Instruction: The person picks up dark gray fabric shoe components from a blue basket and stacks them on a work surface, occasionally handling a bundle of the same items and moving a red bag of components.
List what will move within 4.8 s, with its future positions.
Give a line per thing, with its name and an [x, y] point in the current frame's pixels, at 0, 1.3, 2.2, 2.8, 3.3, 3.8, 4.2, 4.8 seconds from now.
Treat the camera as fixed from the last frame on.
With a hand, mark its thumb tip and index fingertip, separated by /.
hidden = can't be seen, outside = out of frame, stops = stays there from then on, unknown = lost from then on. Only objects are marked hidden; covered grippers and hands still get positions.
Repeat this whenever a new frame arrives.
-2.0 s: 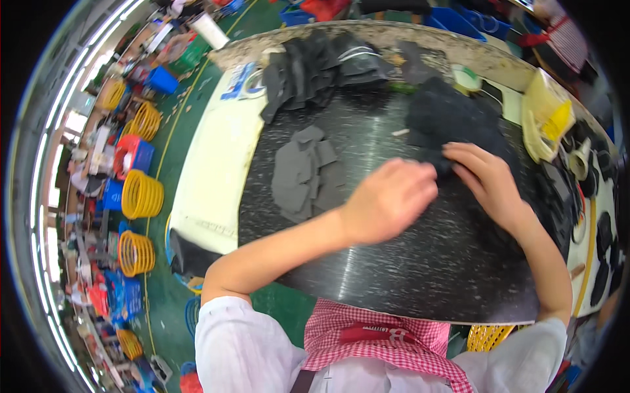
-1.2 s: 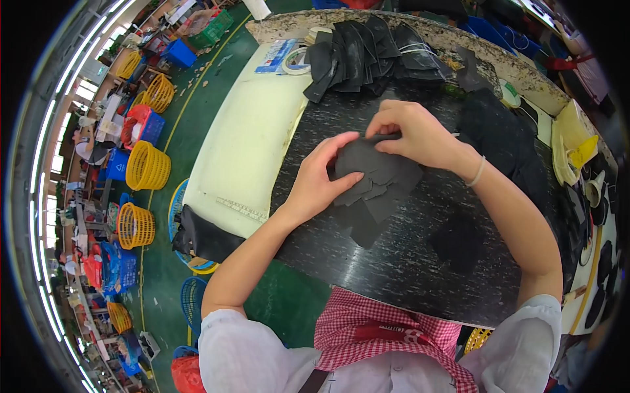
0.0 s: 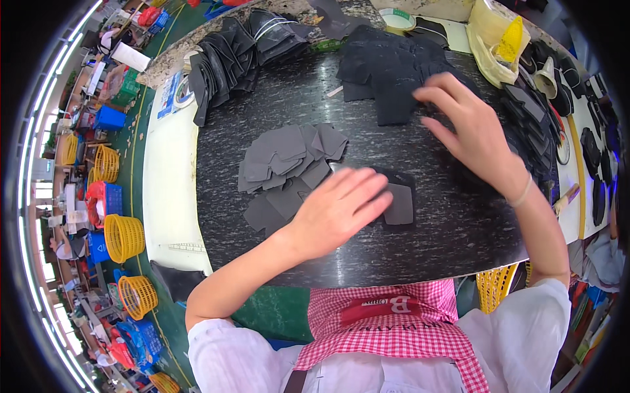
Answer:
gray notched shoe piece: [281, 147] [281, 147] [285, 168] [394, 213] [397, 209] [382, 207] [382, 207] hidden
black notched fabric piece: hidden hidden hidden hidden hidden hidden [405, 167] [380, 215]
left hand: [362, 209]/[383, 190] [277, 142]/[275, 118] [298, 181]/[261, 120] [366, 209]/[365, 156] [369, 217]/[391, 194] [417, 134]/[435, 118] [383, 128]/[398, 110] [288, 176]/[269, 126]
right hand: [423, 123]/[418, 100] [345, 176]/[340, 149] [286, 144]/[277, 138] [393, 211]/[384, 182] [413, 202]/[412, 184] [438, 111]/[433, 98] [421, 193]/[423, 165] [288, 151]/[278, 136]

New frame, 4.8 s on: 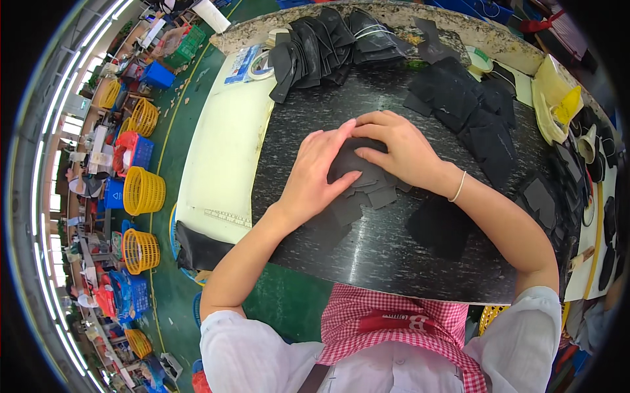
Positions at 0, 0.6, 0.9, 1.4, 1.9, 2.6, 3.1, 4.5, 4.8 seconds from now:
gray notched shoe piece: [354, 162] [332, 172] [352, 159] [375, 175] [381, 183] [391, 199] [402, 189] [431, 281] [437, 231]
left hand: [354, 175]/[354, 123] [338, 178]/[329, 136] [332, 176]/[338, 154] [367, 144]/[376, 151] [378, 190]/[376, 172] [391, 208]/[394, 202] [395, 209]/[392, 198] [411, 281]/[425, 258] [416, 231]/[431, 197]
right hand: [360, 152]/[354, 135] [366, 180]/[363, 173] [373, 163]/[365, 153] [393, 162]/[381, 156] [465, 127]/[458, 116] [406, 208]/[400, 190] [415, 185]/[409, 178] [434, 294]/[460, 248] [449, 242]/[451, 220]

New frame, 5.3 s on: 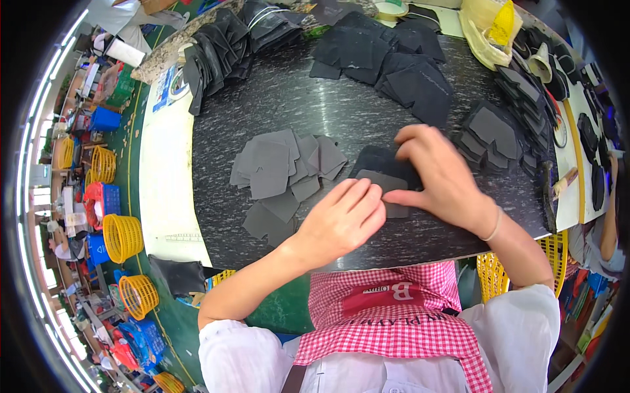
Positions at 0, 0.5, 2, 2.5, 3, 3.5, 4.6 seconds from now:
black notched fabric piece: [420, 90] [418, 94] [390, 176] [390, 176] hidden hidden hidden
gray notched shoe piece: [269, 169] [269, 169] [394, 203] [409, 204] hidden hidden hidden
black notched fabric piece: hidden hidden [412, 90] [411, 85] [384, 201] [392, 183] [392, 183]
gray notched shoe piece: hidden hidden [258, 158] [258, 158] [258, 158] [286, 154] [323, 171]
left hand: [362, 214]/[371, 203] [394, 194]/[412, 177] [375, 213]/[384, 182] [388, 204]/[401, 191] [330, 125]/[336, 105] [276, 174]/[269, 146] [283, 182]/[279, 178]
right hand: [395, 190]/[406, 157] [447, 128]/[440, 104] [407, 201]/[407, 173] [427, 118]/[419, 96] [421, 224]/[409, 201] [303, 176]/[293, 155] [315, 187]/[299, 167]

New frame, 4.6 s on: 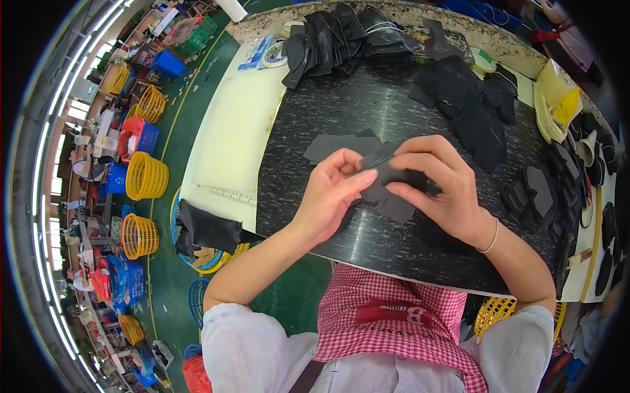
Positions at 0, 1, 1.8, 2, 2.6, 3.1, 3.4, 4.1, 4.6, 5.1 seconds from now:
gray notched shoe piece: [392, 182] hidden [440, 229] [444, 230] [442, 232] hidden hidden hidden hidden hidden
gray notched shoe piece: [376, 163] [366, 181] [348, 170] [348, 170] [348, 170] [350, 173] [350, 179] [446, 232] [445, 228] [446, 226]
black notched fabric piece: [480, 136] [480, 136] [480, 136] [480, 136] [523, 148] [453, 203] stops
black notched fabric piece: hidden hidden hidden hidden hidden [474, 151] [474, 151] [474, 151] [472, 151] [494, 130]
left hand: [371, 176]/[365, 171] [352, 161]/[353, 156] [428, 227]/[443, 204] [421, 225]/[431, 216] [467, 184]/[476, 156] [349, 187]/[357, 139] [352, 188]/[355, 135] [426, 235]/[442, 182] [420, 229]/[436, 209] [460, 170]/[471, 160]
right hand: [397, 191]/[394, 167] [393, 265]/[398, 260] [453, 234]/[457, 227] [470, 212]/[472, 204] [521, 193]/[521, 170] [366, 178]/[365, 162] [360, 170]/[358, 161] [452, 230]/[457, 208] [478, 182]/[484, 162] [511, 145]/[510, 134]

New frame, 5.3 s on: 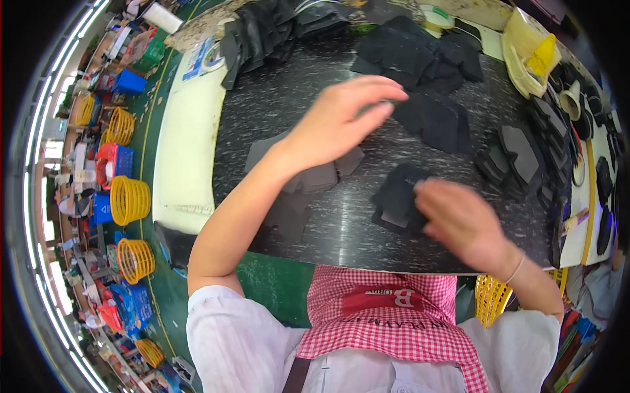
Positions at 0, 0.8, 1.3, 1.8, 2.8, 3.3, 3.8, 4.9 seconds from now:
gray notched shoe piece: [317, 175] [300, 172] [378, 261] [408, 204] hidden hidden hidden hidden
gray notched shoe piece: hidden hidden [305, 175] [305, 175] [309, 175] [300, 180] [288, 180] [414, 196]
left hand: [383, 113]/[399, 100] [306, 184]/[307, 136] [348, 225]/[359, 183] [394, 192]/[412, 155] [300, 183]/[300, 140] [306, 189]/[295, 138] [303, 193]/[269, 126] [386, 200]/[395, 177]
right hand: [437, 219]/[434, 189] [333, 174]/[327, 164] [405, 263]/[407, 253] [422, 200]/[420, 189] [363, 194]/[362, 174] [315, 166]/[310, 155] [301, 185]/[303, 180] [431, 172]/[434, 156]

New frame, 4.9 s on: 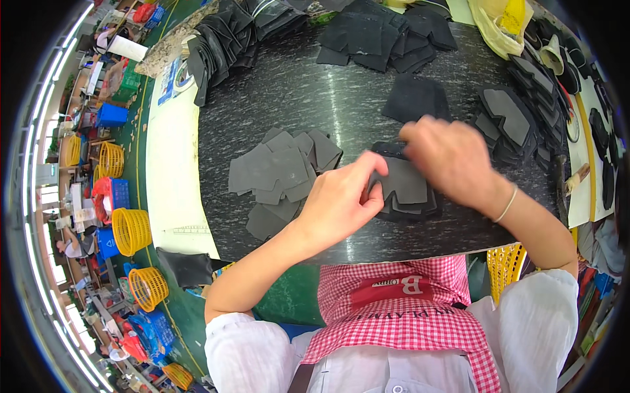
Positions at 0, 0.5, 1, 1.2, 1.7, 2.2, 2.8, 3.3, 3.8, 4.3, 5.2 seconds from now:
black notched fabric piece: [416, 98] [418, 96] [381, 174] [354, 196] [354, 196] [354, 196] [354, 196] [389, 178] hidden hidden hidden
gray notched shoe piece: [276, 167] [276, 167] [276, 167] [281, 172] [292, 186] [318, 188] [364, 191] [390, 206] hidden hidden hidden
pile of black fabric pieces: [374, 35] [374, 35] [374, 35] [374, 35] [374, 35] [374, 35] [374, 35] [374, 35] [380, 32] [378, 41] [381, 56]
left hand: [374, 189]/[379, 164] [385, 159]/[405, 136] [281, 175]/[281, 146] [286, 174]/[283, 152] [281, 172]/[280, 162] [313, 204]/[306, 178] [352, 195]/[358, 171] [378, 235]/[383, 219] [355, 83]/[345, 29] [388, 121]/[400, 90] [288, 186]/[277, 142]
right hand: [417, 152]/[416, 135] [427, 120]/[423, 107] [381, 213]/[380, 203] [327, 175]/[320, 158] [340, 203]/[328, 193] [341, 168]/[336, 172] [383, 171]/[380, 162] [406, 214]/[400, 157] [414, 77]/[402, 46] [398, 85]/[383, 76] [307, 170]/[309, 151]

